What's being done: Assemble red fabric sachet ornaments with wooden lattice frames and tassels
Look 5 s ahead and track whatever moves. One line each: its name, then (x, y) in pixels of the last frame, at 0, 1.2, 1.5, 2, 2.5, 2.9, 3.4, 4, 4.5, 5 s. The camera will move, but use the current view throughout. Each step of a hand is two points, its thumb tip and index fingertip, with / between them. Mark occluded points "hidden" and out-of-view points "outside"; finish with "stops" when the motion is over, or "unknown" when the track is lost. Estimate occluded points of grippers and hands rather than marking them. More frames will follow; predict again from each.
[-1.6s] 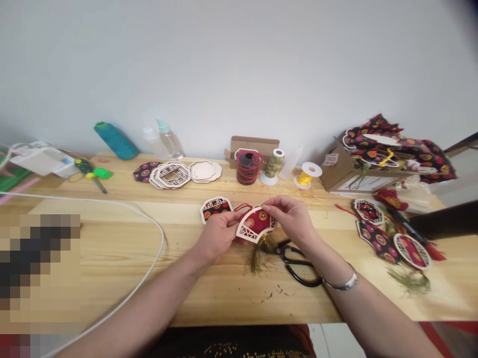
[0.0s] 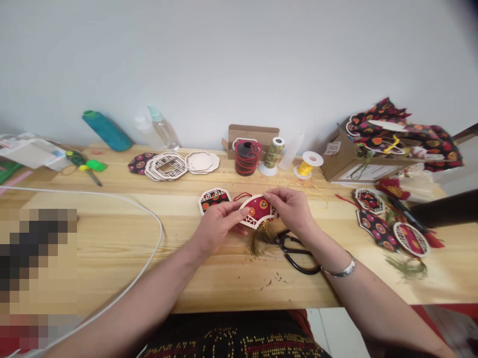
red fan-shaped sachet ornament with wooden lattice frame and tassel: (257, 210) (254, 211) (252, 204) (253, 202) (252, 203) (254, 204) (252, 203) (250, 202) (255, 200) (254, 200)
left hand: (251, 207)/(254, 208) (257, 219)/(256, 210) (253, 214)/(252, 204) (252, 212)/(251, 201) (246, 211)/(248, 201) (250, 213)/(250, 198) (247, 213)/(248, 194) (248, 209)/(248, 204) (252, 216)/(253, 197) (247, 209)/(253, 202)
right hand: (264, 194)/(262, 199) (262, 194)/(260, 199) (276, 179)/(261, 199) (269, 194)/(265, 196) (268, 200)/(263, 194) (268, 198)/(263, 197) (264, 198)/(262, 197) (261, 196)/(260, 190) stops

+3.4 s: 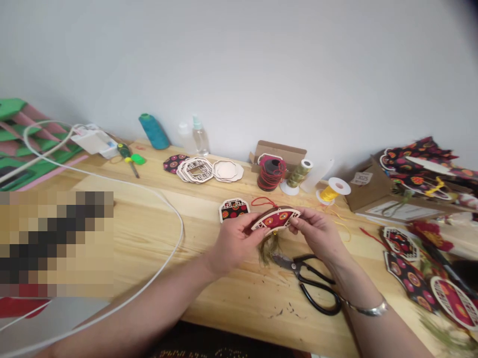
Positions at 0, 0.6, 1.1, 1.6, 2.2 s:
left hand: (269, 229)/(272, 210) (270, 225)/(269, 220) (273, 234)/(275, 214) (270, 225)/(274, 219) (271, 224)/(273, 219)

